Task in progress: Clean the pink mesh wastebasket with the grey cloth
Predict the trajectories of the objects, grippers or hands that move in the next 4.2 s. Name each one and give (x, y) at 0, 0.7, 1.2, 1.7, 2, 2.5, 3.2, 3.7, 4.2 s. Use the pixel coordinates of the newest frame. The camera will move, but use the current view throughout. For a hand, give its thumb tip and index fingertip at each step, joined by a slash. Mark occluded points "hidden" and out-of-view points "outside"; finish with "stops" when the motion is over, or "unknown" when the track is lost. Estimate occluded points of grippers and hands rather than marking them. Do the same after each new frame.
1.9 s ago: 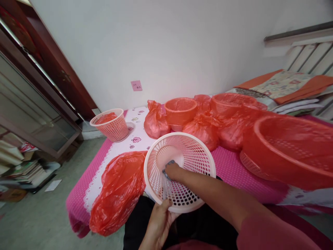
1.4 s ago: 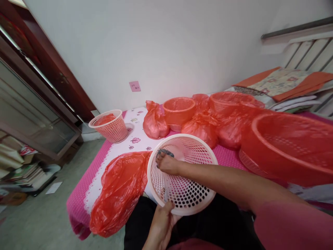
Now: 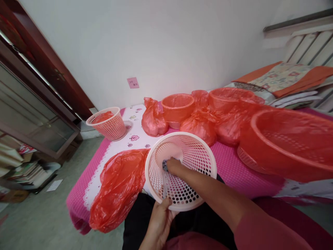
grey cloth: (165, 165) (160, 163) (159, 170) (157, 182) (154, 166) (170, 158) (162, 155) (161, 163) (162, 169)
left hand: (173, 200)/(170, 186) (170, 201)/(170, 190) (169, 199)/(169, 188) (168, 200)/(168, 190) (167, 198)/(167, 189) (170, 194)/(171, 190) (179, 203)/(176, 193) (178, 204)/(174, 193) (177, 204)/(174, 191)
right hand: (170, 170)/(168, 167) (159, 166)/(157, 165) (160, 173)/(156, 172) (153, 181)/(150, 180) (161, 163)/(154, 160) (173, 156)/(168, 151) (167, 160)/(164, 156) (161, 170)/(160, 168) (167, 176)/(162, 175)

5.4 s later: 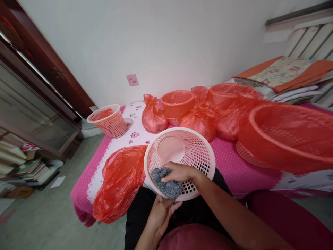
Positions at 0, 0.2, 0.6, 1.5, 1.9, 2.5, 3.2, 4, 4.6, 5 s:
pink mesh wastebasket: (180, 163) (181, 163) (177, 159) (184, 161) (185, 158) (183, 156) (182, 156) (182, 157) (185, 157) (182, 157)
grey cloth: (165, 183) (158, 181) (174, 154) (169, 147) (167, 152) (168, 157) (167, 167) (162, 168) (186, 149) (177, 149)
left hand: (177, 196)/(173, 188) (177, 194)/(173, 189) (169, 187)/(167, 182) (176, 186)/(175, 182) (175, 183)/(173, 179) (176, 181)/(173, 175) (179, 186)/(173, 177) (176, 185)/(170, 180) (178, 183)/(174, 183) (177, 184)/(173, 184)
right hand: (162, 183)/(159, 182) (162, 172)/(156, 169) (181, 150)/(175, 147) (172, 152)/(169, 150) (166, 157)/(166, 153) (167, 164)/(166, 162) (171, 177)/(166, 171) (167, 162)/(161, 158) (187, 148)/(184, 143) (181, 154)/(175, 147)

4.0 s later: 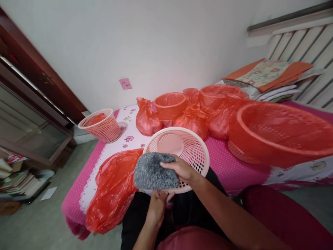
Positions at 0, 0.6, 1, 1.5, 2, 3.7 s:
grey cloth: (155, 172) (179, 151) (171, 151) (166, 155) (162, 158) (155, 182)
left hand: (171, 188)/(165, 183) (173, 186)/(170, 186) (172, 187)/(168, 187) (175, 188)/(172, 189) (175, 189)/(172, 189) (170, 190)/(167, 187)
right hand: (159, 166)/(154, 161) (180, 150)/(178, 145) (176, 156)/(169, 149) unknown

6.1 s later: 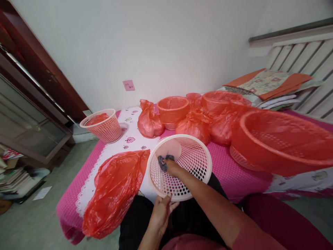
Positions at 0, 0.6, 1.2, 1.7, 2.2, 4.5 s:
grey cloth: (164, 162) (166, 170) (168, 179) (169, 185) (168, 192) (170, 170)
left hand: (172, 191)/(172, 188) (172, 192)/(171, 189) (178, 199)/(174, 189) (178, 200)/(175, 194) (178, 197)/(174, 190) (176, 194)/(173, 185)

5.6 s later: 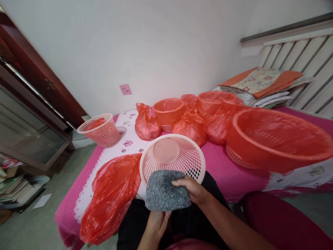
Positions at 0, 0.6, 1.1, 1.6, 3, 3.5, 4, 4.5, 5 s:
pink mesh wastebasket: (173, 166) (170, 162) (170, 159) (171, 162) (170, 165) stops
grey cloth: (166, 191) (187, 174) (181, 166) (164, 154) (162, 159) (161, 159) (162, 165) (164, 178) (164, 184)
left hand: (171, 196)/(167, 190) (170, 190)/(167, 185) (170, 186)/(167, 182) (172, 189)/(169, 187) (168, 190)/(166, 181) (168, 193)/(165, 181) (170, 193)/(168, 181) (168, 198)/(166, 182) (169, 196)/(168, 187)
right hand: (173, 183)/(166, 178) (188, 170)/(186, 166) (181, 165)/(180, 157) (164, 163)/(160, 152) (164, 170)/(159, 160) (162, 167)/(160, 161) (163, 172)/(161, 171) (169, 191)/(161, 178) (169, 194)/(162, 188)

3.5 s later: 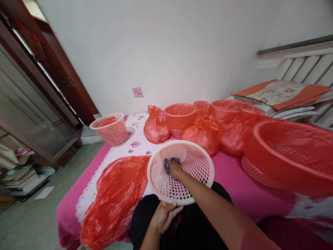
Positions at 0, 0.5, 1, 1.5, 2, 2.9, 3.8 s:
grey cloth: (169, 164) (170, 170) (172, 185) (172, 191) (172, 193) (187, 172) (173, 164)
left hand: (177, 202)/(173, 188) (179, 202)/(176, 188) (177, 208)/(175, 189) (178, 205)/(177, 195) (178, 203)/(178, 197) (180, 206)/(180, 199) (179, 201)/(177, 188)
right hand: (169, 172)/(168, 166) (171, 178)/(169, 176) (176, 200)/(168, 184) (178, 203)/(170, 195) (179, 208)/(171, 199) (188, 174)/(185, 165) (177, 170)/(173, 159)

